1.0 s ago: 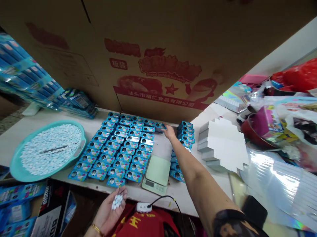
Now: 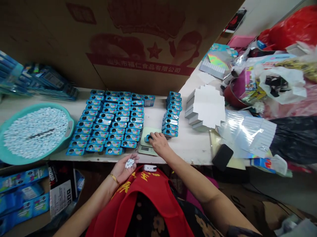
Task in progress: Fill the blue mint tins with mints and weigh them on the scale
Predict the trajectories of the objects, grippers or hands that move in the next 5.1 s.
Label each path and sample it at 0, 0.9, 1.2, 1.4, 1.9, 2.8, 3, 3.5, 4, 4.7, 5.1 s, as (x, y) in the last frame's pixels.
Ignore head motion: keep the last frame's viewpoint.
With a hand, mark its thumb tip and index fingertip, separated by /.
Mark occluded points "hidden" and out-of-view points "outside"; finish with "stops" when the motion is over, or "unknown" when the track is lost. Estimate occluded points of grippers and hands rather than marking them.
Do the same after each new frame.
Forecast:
blue mint tin: (151, 138) (153, 138) (152, 139) (152, 138) (150, 143) (152, 140) (152, 139) (153, 139) (153, 139) (151, 135) (147, 105)
handful of white mints: (130, 163) (129, 169) (131, 164) (130, 157) (137, 152) (133, 152) (129, 157) (130, 170) (129, 170) (128, 166) (120, 166)
left hand: (132, 156)/(136, 154) (133, 159)/(136, 160) (132, 156)/(135, 156) (130, 150)/(134, 149) (138, 143)/(139, 144) (135, 145)/(138, 145) (131, 151)/(134, 148) (133, 160)/(135, 161) (134, 162)/(135, 162) (130, 158)/(133, 157) (121, 159)/(124, 156)
right hand: (152, 142)/(150, 141) (134, 171)/(132, 171) (153, 148)/(152, 140) (156, 142)/(155, 134) (152, 149)/(146, 144) (156, 143)/(154, 136) (156, 142)/(155, 135) (135, 171)/(134, 170) (136, 172)/(135, 172) (155, 136)/(152, 129) (152, 106)/(149, 102)

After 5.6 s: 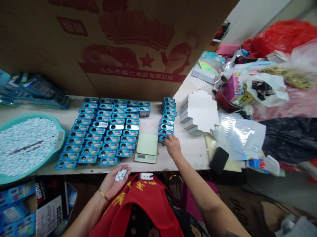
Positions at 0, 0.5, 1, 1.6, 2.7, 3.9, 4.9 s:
blue mint tin: (164, 139) (147, 148) (146, 117) stops
blue mint tin: (166, 133) (166, 133) (166, 133) (166, 133) (164, 133) (151, 147) (150, 146)
handful of white mints: (121, 175) (125, 178) (124, 184) (127, 182) (126, 174) (123, 184) (129, 173)
left hand: (123, 168)/(126, 166) (126, 170)/(130, 167) (126, 173)/(127, 174) (131, 172)/(134, 171) (128, 167)/(131, 166) (128, 173)/(129, 174) (130, 164)/(134, 163)
right hand: (166, 143)/(165, 142) (146, 154)/(144, 152) (129, 184)/(128, 181) (135, 180)/(131, 175) (166, 137)/(166, 134) (130, 183)/(129, 181) (155, 150)/(155, 142)

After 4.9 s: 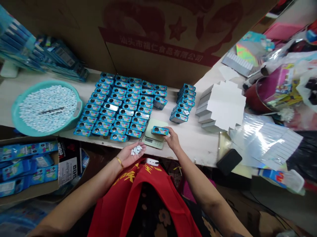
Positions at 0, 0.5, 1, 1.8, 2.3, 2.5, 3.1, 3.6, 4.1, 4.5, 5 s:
handful of white mints: (136, 151) (147, 139) (147, 138) (126, 149) (128, 152) (130, 154) (139, 146) (144, 141) (138, 143) (139, 161) (141, 164)
left hand: (138, 144)/(142, 143) (149, 131)/(152, 131) (150, 131)/(152, 132) (127, 143)/(130, 141) (129, 147)/(132, 143) (132, 149)/(136, 145) (141, 140)/(144, 138) (146, 135)/(147, 135) (141, 138)/(144, 136) (143, 155)/(146, 152) (147, 162)/(151, 158)
right hand: (164, 136)/(165, 128) (160, 143)/(153, 136) (163, 143)/(157, 136) (181, 134)/(182, 127) (183, 137)/(180, 133) (175, 140)/(172, 136) (161, 138)/(159, 130) (163, 144)/(158, 136) (162, 136)/(163, 129) (148, 158)/(144, 152) (145, 165)/(143, 160)

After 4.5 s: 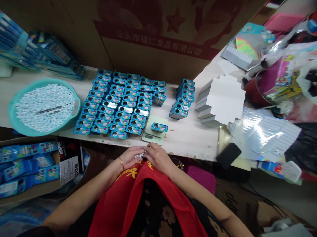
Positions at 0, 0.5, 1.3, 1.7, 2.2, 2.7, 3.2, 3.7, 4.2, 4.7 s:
blue mint tin: (159, 128) (159, 128) (159, 128) (159, 128) (159, 128) (159, 128) (159, 128) (159, 128) (159, 120) (159, 104)
handful of white mints: (139, 157) (142, 160) (138, 152) (137, 151) (133, 150) (141, 148) (140, 143) (131, 151) (126, 152) (127, 151)
left hand: (144, 151)/(147, 148) (148, 158)/(151, 154) (142, 147)/(145, 146) (138, 144)/(142, 144) (135, 144)/(140, 141) (144, 143)/(148, 140) (143, 138)/(148, 136) (133, 146)/(137, 143) (128, 146)/(132, 142) (130, 145)/(133, 141)
right hand: (148, 154)/(144, 148) (145, 161)/(143, 157) (163, 135)/(160, 131) (169, 137)/(172, 128) (162, 133)/(165, 122) (147, 146)/(145, 144) (159, 130)/(157, 128) (169, 135)/(172, 126) (162, 123)/(161, 116) (176, 112)/(175, 110)

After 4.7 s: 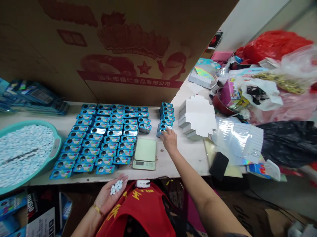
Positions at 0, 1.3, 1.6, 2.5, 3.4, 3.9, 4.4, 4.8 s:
blue mint tin: (162, 133) (148, 152) (148, 152) (144, 160) (148, 153) stops
handful of white mints: (116, 188) (124, 194) (127, 193) (133, 168) (126, 175) (131, 193) (132, 197) (130, 190)
left hand: (119, 179)/(123, 173) (128, 189)/(132, 181) (130, 187)/(135, 179) (134, 157)/(136, 159) (127, 167)/(131, 166) (136, 188)/(139, 183) (137, 193)/(141, 186) (134, 186)/(138, 181)
right hand: (162, 135)/(160, 132) (132, 189)/(128, 187) (136, 190)/(131, 189) (150, 164)/(143, 156) (151, 157)/(151, 149) (137, 191)/(132, 187) (140, 192)/(137, 191) (147, 167)/(146, 157)

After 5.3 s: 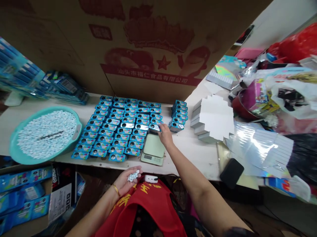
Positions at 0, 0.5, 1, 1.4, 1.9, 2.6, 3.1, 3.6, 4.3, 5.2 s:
blue mint tin: (176, 126) (176, 126) (176, 126) (177, 127) (182, 143) (186, 148) (186, 148) (182, 147) stops
pale green digital scale: (154, 149) (154, 150) (177, 152) stops
handful of white mints: (133, 176) (143, 164) (164, 159) (149, 174) (142, 173) (150, 176) (153, 176) (160, 173) (181, 156) (178, 155)
left hand: (137, 170)/(140, 167) (146, 159)/(145, 156) (168, 155)/(167, 150) (153, 166)/(151, 162) (147, 166)/(148, 162) (151, 170)/(154, 167) (154, 170)/(157, 167) (161, 167)/(165, 164) (182, 151)/(184, 151) (181, 150)/(181, 150)
right hand: (160, 130)/(159, 124) (157, 143)/(155, 137) (185, 131)/(186, 125) (181, 130)/(182, 124) (187, 147)/(187, 141) (202, 151)/(198, 146) (195, 152)/(191, 146) (191, 151)/(183, 148) (187, 151)/(183, 151) (187, 149)/(184, 148)

